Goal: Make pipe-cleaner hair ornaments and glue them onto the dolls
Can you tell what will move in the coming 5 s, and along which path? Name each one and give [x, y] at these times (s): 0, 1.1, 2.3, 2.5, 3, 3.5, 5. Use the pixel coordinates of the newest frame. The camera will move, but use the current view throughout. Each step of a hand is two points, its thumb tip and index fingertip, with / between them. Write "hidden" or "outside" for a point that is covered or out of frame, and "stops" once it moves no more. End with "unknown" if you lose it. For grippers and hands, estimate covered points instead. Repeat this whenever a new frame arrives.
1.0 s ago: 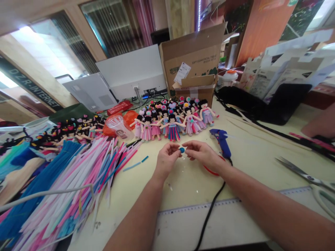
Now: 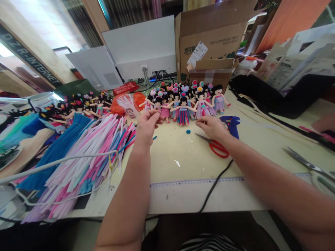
blue pipe cleaner: hidden hidden [144, 132] [183, 128] [188, 130] [192, 132] [194, 136]
left hand: [159, 114]/[159, 114] [123, 144]/[123, 146] [145, 134]/[141, 135] [178, 133]/[175, 133] [178, 123]/[180, 125] [183, 136]/[185, 138] [189, 139]/[190, 141]
right hand: [196, 124]/[195, 125] [185, 147]/[189, 152] [187, 135]/[184, 134] [188, 126]/[185, 115] [199, 127]/[198, 130] [201, 127]/[199, 129] [199, 135]/[199, 139]

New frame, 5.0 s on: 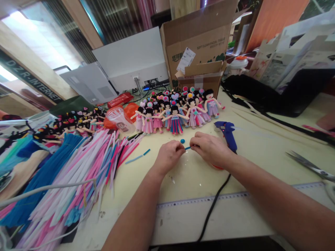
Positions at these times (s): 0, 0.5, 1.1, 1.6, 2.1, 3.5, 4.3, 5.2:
left hand: [183, 150]/[183, 153] [183, 140]/[181, 143] [181, 146]/[180, 149] [184, 153]/[185, 157] [185, 141]/[181, 145] [186, 141]/[183, 146] [187, 146]/[181, 149] [185, 144]/[183, 151]

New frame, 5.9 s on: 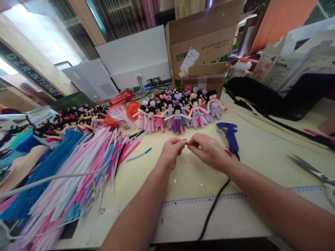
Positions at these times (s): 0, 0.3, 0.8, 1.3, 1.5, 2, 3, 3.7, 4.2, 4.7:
left hand: [189, 142]/[184, 146] [187, 139]/[186, 147] [190, 145]/[185, 149] [190, 141]/[185, 146] [188, 143]/[186, 149] [190, 146]/[185, 150] [191, 150]/[187, 153] [191, 140]/[184, 146] [191, 144]/[187, 149] [191, 143]/[185, 147]

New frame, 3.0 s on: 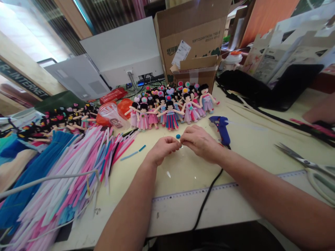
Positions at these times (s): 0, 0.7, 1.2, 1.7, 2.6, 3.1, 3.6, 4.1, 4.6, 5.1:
left hand: [183, 145]/[179, 147] [182, 135]/[176, 141] [183, 139]/[179, 144] [182, 138]/[177, 142] [184, 144]/[180, 147] [181, 136]/[176, 141] [180, 134]/[178, 140] [184, 142]/[179, 146] [182, 135]/[177, 140] [181, 137]/[179, 144]

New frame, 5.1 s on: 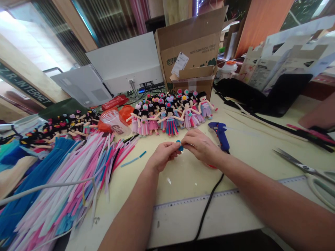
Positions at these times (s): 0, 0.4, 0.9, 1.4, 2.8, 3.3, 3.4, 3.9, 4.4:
blue pipe cleaner: [181, 149] [181, 146] [179, 143] [180, 146] [180, 142] [182, 143] [182, 144] [184, 156] [182, 145]
left hand: [182, 143]/[180, 150] [183, 146]/[179, 149] [181, 140]/[176, 146] [182, 143]/[178, 149] [181, 140]/[176, 144] [182, 141]/[180, 145] [181, 142]/[180, 147] [185, 156]/[183, 157] [184, 144]/[178, 147]
right hand: [183, 144]/[183, 148] [184, 143]/[184, 146] [183, 146]/[184, 148] [183, 143]/[182, 146] [184, 145]/[182, 146] [184, 143]/[185, 145] [186, 144]/[186, 147] [188, 152]/[187, 154] [186, 145]/[186, 147]

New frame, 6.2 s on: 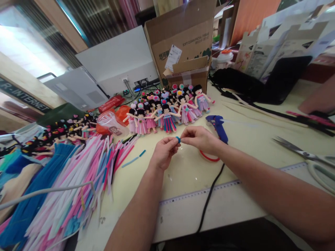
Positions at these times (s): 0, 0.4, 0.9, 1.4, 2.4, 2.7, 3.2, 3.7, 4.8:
blue pipe cleaner: [179, 140] [178, 139] [178, 140] [181, 148] [182, 145] [181, 144] [175, 140] [167, 139] [180, 144]
left hand: [181, 140]/[177, 142] [179, 138]/[176, 141] [176, 136]/[178, 141] [181, 149]/[180, 150] [182, 144]/[181, 144] [182, 144]/[180, 145] [176, 140]/[173, 141] [166, 138]/[164, 138] [180, 145]/[179, 146]
right hand: [181, 141]/[182, 141] [179, 139]/[181, 140] [180, 140]/[182, 141] [185, 147]/[184, 148] [184, 144]/[185, 146] [183, 143]/[183, 145] [186, 137]/[185, 138] [195, 144]/[196, 147] [183, 142]/[181, 143]

